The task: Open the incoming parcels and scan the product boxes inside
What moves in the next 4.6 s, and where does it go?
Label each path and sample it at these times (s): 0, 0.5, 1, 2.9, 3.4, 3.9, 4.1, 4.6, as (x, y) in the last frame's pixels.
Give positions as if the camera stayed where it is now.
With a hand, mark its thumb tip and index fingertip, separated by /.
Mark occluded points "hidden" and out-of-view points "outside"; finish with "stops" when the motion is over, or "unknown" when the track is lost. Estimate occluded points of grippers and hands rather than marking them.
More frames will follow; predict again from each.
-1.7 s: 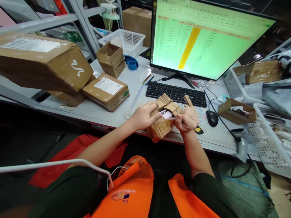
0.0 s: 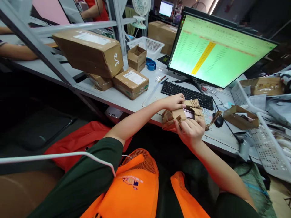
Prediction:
round pink clear-sided case: (189, 114) (186, 111) (181, 113) hidden hidden (170, 103) (174, 110) (171, 121)
left hand: (184, 106)/(181, 107) (179, 95)/(177, 100) (163, 113)/(167, 113) unknown
right hand: (176, 121)/(183, 132) (185, 133)/(185, 131) (197, 108)/(199, 113) unknown

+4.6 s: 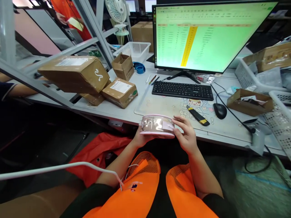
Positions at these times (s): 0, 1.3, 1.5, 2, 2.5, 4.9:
round pink clear-sided case: (157, 127) (158, 119) (159, 116) (148, 114) (152, 113) (160, 130)
left hand: (155, 137)/(152, 121) (154, 124)/(147, 109) (156, 122)/(151, 116) (135, 116)/(136, 122) (144, 116)/(151, 113) (161, 148)/(159, 136)
right hand: (175, 129)/(171, 122) (170, 123)/(172, 129) (169, 117)/(172, 124) (159, 117)/(163, 122) (161, 113)/(157, 115) (168, 130)/(163, 128)

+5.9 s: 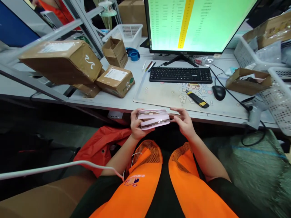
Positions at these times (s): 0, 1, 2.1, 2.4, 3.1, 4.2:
round pink clear-sided case: (154, 119) (168, 148) hidden hidden hidden hidden
left hand: (156, 131)/(146, 124) (164, 158)/(162, 134) (175, 99)/(177, 92) (161, 78)/(158, 73) stops
right hand: (172, 117)/(169, 114) (182, 149)/(186, 156) unknown

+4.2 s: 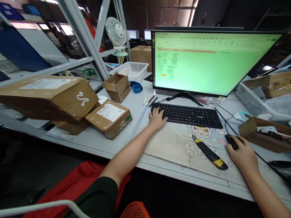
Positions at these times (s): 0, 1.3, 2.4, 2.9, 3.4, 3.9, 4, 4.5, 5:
left hand: (166, 117)/(163, 110) (167, 121)/(164, 112) (169, 123)/(167, 114) stops

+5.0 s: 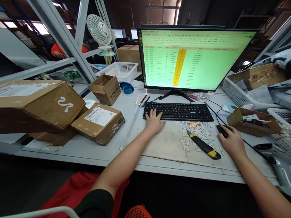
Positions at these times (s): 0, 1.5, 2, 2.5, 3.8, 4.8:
cardboard parcel with green leaf print: (98, 122) hidden hidden (122, 134) (127, 142) (108, 146)
black and yellow utility knife: (204, 145) (204, 145) (204, 145) (204, 145) (191, 160) (214, 145)
gray handheld barcode scanner: (276, 162) outside (290, 170) (288, 168) (283, 169) (283, 169)
black computer mouse: (222, 131) (228, 135) stops
right hand: (220, 132)/(221, 126) (267, 162)/(276, 158) unknown

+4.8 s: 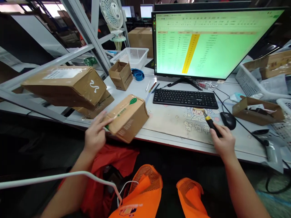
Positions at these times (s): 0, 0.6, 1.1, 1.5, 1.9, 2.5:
cardboard parcel with green leaf print: (127, 118) (141, 111) (141, 107) (143, 109) (160, 114) (158, 115)
black and yellow utility knife: (212, 125) (170, 129) (165, 120) (196, 108) (167, 119) (185, 112)
left hand: (106, 127)/(117, 120) (122, 107)/(124, 103) (150, 120)/(146, 114) (135, 114)/(133, 102) (154, 127)/(150, 119) (153, 127)/(150, 120)
right hand: (212, 127)/(213, 121) (173, 135)/(168, 128) (170, 125)/(165, 120) (198, 110)/(196, 104) (172, 124)/(168, 117) (192, 116)/(190, 110)

